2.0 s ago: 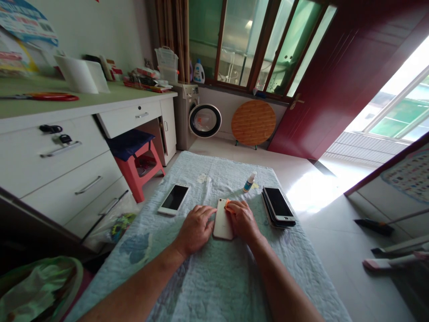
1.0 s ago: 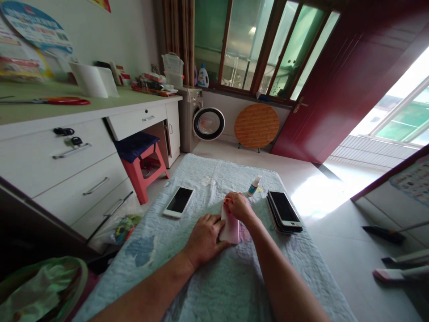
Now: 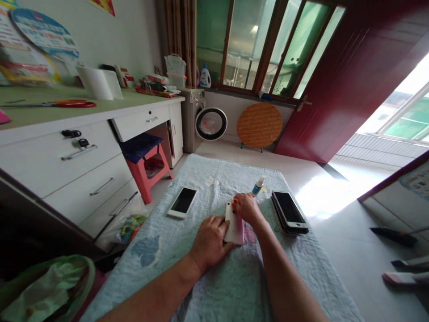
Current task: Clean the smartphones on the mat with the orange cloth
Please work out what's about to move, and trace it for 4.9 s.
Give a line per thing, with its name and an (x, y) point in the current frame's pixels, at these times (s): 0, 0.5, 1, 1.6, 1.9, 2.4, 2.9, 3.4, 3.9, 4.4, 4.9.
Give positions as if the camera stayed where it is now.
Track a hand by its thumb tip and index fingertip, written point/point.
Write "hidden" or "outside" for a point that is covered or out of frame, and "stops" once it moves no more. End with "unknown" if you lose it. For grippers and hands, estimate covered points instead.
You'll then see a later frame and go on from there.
small orange cloth: (235, 205) (232, 204) (235, 204) (227, 204) (225, 212) (225, 211) (227, 202) (226, 210) (228, 203) (226, 217) (227, 214)
left hand: (240, 245)/(232, 225) (238, 244)/(233, 225) (240, 244)/(232, 225) (238, 244)/(232, 223) (237, 244)/(222, 205) (234, 243)/(218, 202) (237, 242)/(220, 202) (235, 243)/(218, 202) (236, 243)/(219, 202) (233, 241)/(219, 202) (232, 239)/(218, 202)
right hand: (237, 202)/(234, 204) (234, 201)/(231, 203) (238, 202)/(235, 205) (231, 206)/(224, 209) (227, 212)/(223, 217) (226, 210)/(223, 215) (229, 202)/(223, 202) (228, 210)/(224, 213) (229, 207)/(225, 209) (227, 218)/(224, 221) (225, 227)/(222, 229)

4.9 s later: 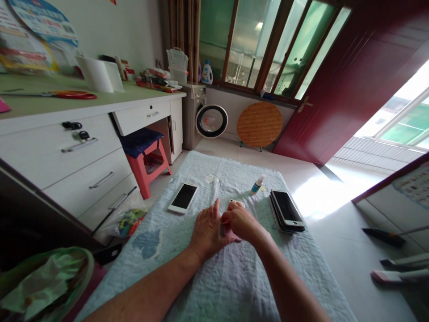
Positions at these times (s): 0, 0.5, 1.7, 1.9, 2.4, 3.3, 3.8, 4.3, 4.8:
small orange cloth: (227, 211) (227, 208) (235, 204) (233, 202) (241, 203) (239, 207) (243, 216) (243, 211) (245, 232)
left hand: (231, 235)/(219, 199) (234, 236)/(220, 199) (239, 236)/(234, 218) (239, 234)/(235, 219) (240, 237)/(234, 219) stops
right hand: (225, 223)/(222, 225) (229, 209)/(225, 212) (236, 210)/(232, 209) (231, 210)/(229, 209) (240, 207)/(237, 212) (244, 225)/(234, 214) (245, 217)/(241, 222) (247, 214)/(240, 215) (247, 233)/(245, 243)

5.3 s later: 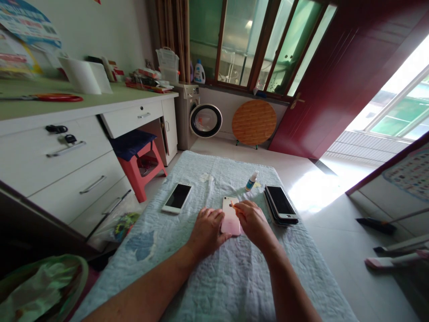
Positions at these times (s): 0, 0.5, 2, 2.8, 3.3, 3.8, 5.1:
small orange cloth: (237, 208) (234, 201) (234, 214) (235, 198) (223, 196) (235, 197) (226, 196)
right hand: (237, 214)/(231, 217) (234, 205)/(232, 207) (237, 216)/(235, 217) (237, 202)/(234, 203) (226, 198)/(222, 199) (238, 199)/(235, 199) (226, 201)/(225, 203)

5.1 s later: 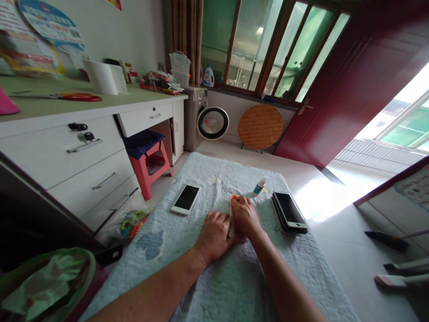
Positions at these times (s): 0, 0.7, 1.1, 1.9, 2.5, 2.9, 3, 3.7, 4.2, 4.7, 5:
small orange cloth: (234, 199) (236, 200) (244, 201) (242, 199) (235, 201) (239, 202) (242, 202) (235, 211) (236, 201) (232, 202) (237, 200)
right hand: (234, 206)/(232, 207) (237, 208)/(234, 210) (243, 209)/(240, 211) (242, 205)/(239, 208) (237, 202)/(234, 202) (241, 203)/(238, 204) (244, 203)/(241, 205) (237, 225)/(233, 226) (238, 209)/(235, 211) (233, 212)/(230, 212) (238, 205)/(235, 205)

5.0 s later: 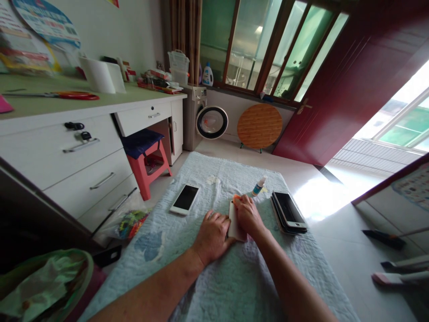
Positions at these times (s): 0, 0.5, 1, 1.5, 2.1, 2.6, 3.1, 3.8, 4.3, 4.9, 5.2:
small orange cloth: (237, 199) (240, 215) (236, 215) (232, 209) (229, 204) (229, 206) (235, 207) (242, 209) (236, 208) (244, 207) (243, 222)
left hand: (238, 238)/(234, 225) (238, 239)/(234, 224) (239, 237)/(234, 224) (237, 235)/(232, 214) (240, 238)/(232, 207) (240, 239)/(230, 202) (229, 234)/(229, 202) (238, 240)/(235, 208) (239, 239)/(237, 210) (238, 240)/(236, 221) (239, 240)/(236, 222)
right hand: (238, 205)/(234, 204) (242, 229)/(235, 224) (240, 226)/(234, 225) (232, 222)/(230, 221) (232, 211)/(227, 212) (230, 210)/(226, 214) (229, 236)/(224, 239) (243, 217)/(238, 215) (237, 218)/(232, 213) (245, 213)/(239, 214) (246, 228)/(242, 233)

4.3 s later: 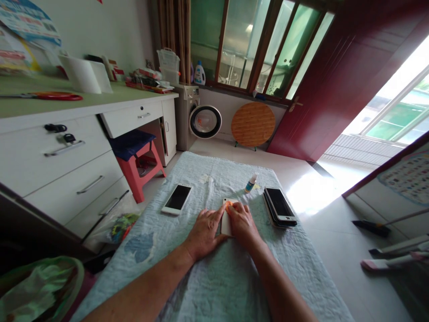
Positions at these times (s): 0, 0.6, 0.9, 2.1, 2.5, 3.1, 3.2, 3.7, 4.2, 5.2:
small orange cloth: (229, 206) (236, 204) (236, 219) (226, 222) (227, 227) (228, 235) (225, 234) (219, 230) (232, 238) (232, 235)
left hand: (231, 236)/(229, 208) (231, 237)/(229, 218) (232, 237)/(228, 219) (217, 223)/(228, 216) (219, 224)/(228, 220) (215, 225)/(227, 220) (217, 225)/(228, 220) stops
right hand: (230, 215)/(224, 211) (237, 210)/(232, 211) (238, 224)/(234, 229) (227, 223)/(224, 230) (219, 233)/(217, 238) (232, 234)/(230, 239) (229, 234)/(227, 237) (221, 231)/(220, 235) (236, 236)/(235, 240) (235, 235)/(235, 238)

